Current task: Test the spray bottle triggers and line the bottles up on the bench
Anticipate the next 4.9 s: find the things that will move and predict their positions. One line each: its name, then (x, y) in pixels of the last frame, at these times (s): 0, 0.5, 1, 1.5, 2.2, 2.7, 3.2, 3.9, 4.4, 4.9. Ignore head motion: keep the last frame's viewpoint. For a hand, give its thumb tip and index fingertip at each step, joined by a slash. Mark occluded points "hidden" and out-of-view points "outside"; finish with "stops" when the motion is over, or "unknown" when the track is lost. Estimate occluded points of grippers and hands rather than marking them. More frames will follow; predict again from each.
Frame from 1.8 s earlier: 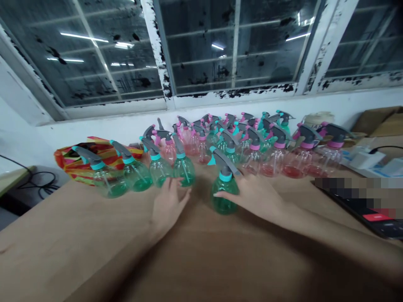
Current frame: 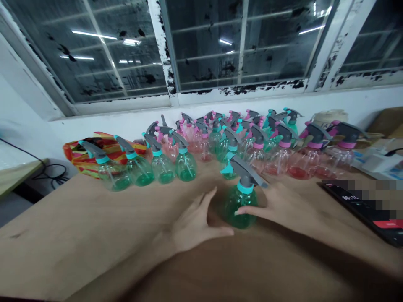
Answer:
green spray bottle with grey and teal trigger: (242, 198) (267, 211) (251, 193) (251, 189) stops
left hand: (230, 229)/(216, 188) (273, 260)/(254, 200) (222, 212)/(217, 185) (220, 211)/(218, 187) (218, 210)/(217, 189) stops
right hand: (239, 207)/(246, 194) (249, 194)/(245, 179) (238, 177)/(230, 173) (237, 178)/(233, 177) (240, 180)/(230, 169) (238, 179)/(240, 182) (239, 179)/(231, 169) (238, 180)/(232, 171) (238, 178)/(234, 173) (238, 178)/(231, 169)

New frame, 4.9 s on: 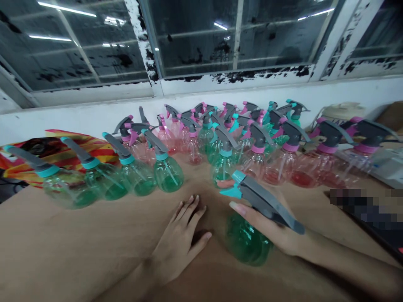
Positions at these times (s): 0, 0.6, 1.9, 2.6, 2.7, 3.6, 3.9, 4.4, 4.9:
green spray bottle with grey and teal trigger: (252, 223) (252, 225) (251, 225) (253, 229) (249, 226) (230, 211) (216, 203) (195, 171) (195, 165)
left hand: (207, 233)/(207, 208) (207, 233)/(207, 208) (208, 234)/(207, 209) (208, 234)/(206, 210) (208, 235)/(206, 210) (198, 236)/(198, 214) (189, 235)/(191, 215) stops
right hand: (232, 207)/(222, 191) (231, 207)/(230, 204) (233, 206)/(225, 197) (232, 218)/(223, 193) unknown

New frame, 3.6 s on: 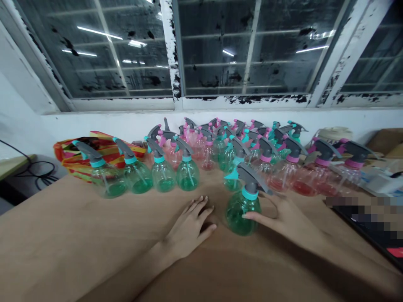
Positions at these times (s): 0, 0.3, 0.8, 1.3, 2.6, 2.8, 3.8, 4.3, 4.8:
green spray bottle with grey and teal trigger: (245, 203) (233, 196) (213, 171) (213, 167) stops
green spray bottle with grey and teal trigger: (236, 165) (236, 165) (236, 165) (236, 165) (243, 211) (249, 220) (259, 196) (262, 193) (265, 197)
left hand: (215, 227)/(214, 209) (207, 225)/(208, 209) (208, 227)/(208, 211) (207, 226)/(209, 211) (228, 248)/(222, 203) (249, 255)/(239, 208) (229, 227)/(227, 205) stops
right hand: (248, 214)/(247, 194) (234, 204)/(237, 185) (208, 174)/(220, 163) (208, 173)/(218, 157) (239, 218)/(246, 204) (251, 224)/(255, 206) (251, 186)/(240, 173) (250, 180)/(245, 174) (255, 180)/(257, 188)

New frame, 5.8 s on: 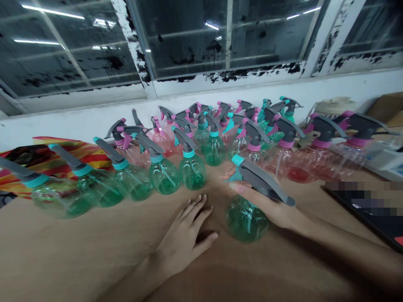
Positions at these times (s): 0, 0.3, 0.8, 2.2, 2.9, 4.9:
right hand: (233, 188)/(228, 180) (235, 185)/(238, 193) (233, 183)/(228, 176) (233, 186)/(230, 181) (233, 186)/(232, 184) (238, 204)/(236, 183)

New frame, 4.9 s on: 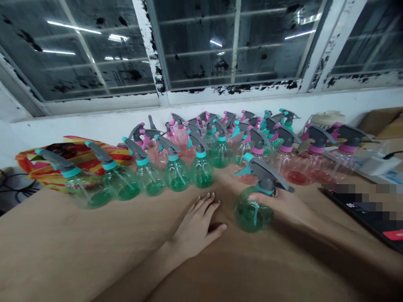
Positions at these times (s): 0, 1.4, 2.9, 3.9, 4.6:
green spray bottle with grey and teal trigger: (256, 200) (228, 163) stops
pink spray bottle with grey and pink trigger: (256, 154) (256, 154) (296, 215) (271, 192) (270, 186)
right hand: (246, 193)/(243, 178) (225, 167)/(231, 153) (296, 229)/(301, 187) (254, 174)/(249, 174) (248, 173)/(241, 159)

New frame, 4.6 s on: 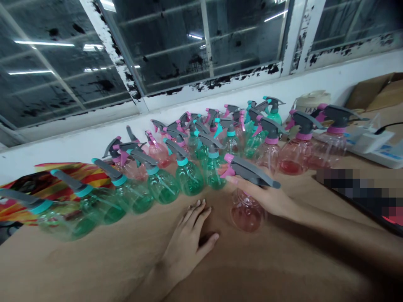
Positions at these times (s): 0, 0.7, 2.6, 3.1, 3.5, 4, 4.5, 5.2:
right hand: (229, 181)/(222, 165) (229, 184)/(225, 175) (229, 184)/(229, 179) unknown

